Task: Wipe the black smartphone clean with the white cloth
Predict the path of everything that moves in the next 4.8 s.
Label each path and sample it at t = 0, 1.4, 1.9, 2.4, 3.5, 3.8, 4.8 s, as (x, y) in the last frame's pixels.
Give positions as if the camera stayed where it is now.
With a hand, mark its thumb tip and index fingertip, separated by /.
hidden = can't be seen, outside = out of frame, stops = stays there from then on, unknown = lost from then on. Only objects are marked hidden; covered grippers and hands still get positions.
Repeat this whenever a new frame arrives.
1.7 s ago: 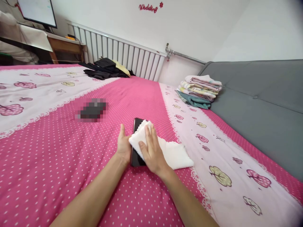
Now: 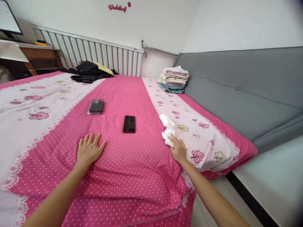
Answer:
white cloth: (168, 129) (167, 127) (167, 127) (167, 127) (176, 95) (145, 110) (142, 112)

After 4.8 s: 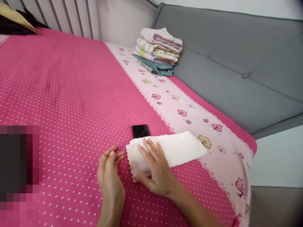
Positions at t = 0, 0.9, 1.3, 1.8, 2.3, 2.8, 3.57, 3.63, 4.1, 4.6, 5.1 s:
black smartphone: (143, 137) (143, 137) (143, 137) (143, 137) (143, 137) (143, 137) (139, 130) (140, 133) (149, 171) (151, 183) (151, 183)
white cloth: (166, 151) (165, 143) (162, 139) (165, 153) (164, 152) (162, 144) (165, 144) (166, 146) (168, 188) (226, 157) (213, 168)
left hand: (114, 151)/(116, 149) (115, 152)/(116, 149) (114, 152)/(116, 150) (115, 152)/(116, 150) (116, 151)/(117, 149) (115, 151)/(117, 149) (115, 151)/(116, 149) (116, 151)/(117, 148) (127, 148)/(133, 144) stops
right hand: (136, 176)/(139, 147) (139, 143)/(133, 136) (137, 135)/(132, 129) (148, 174)/(139, 164) (144, 168)/(137, 157) (140, 151)/(133, 144) (133, 147)/(143, 128) (134, 152)/(144, 131) (148, 215)/(156, 185) (233, 168)/(224, 163) unknown

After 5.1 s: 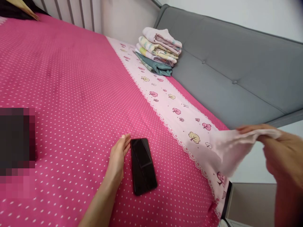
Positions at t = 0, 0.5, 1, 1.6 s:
white cloth: (196, 153) (181, 162) (177, 164) (176, 163)

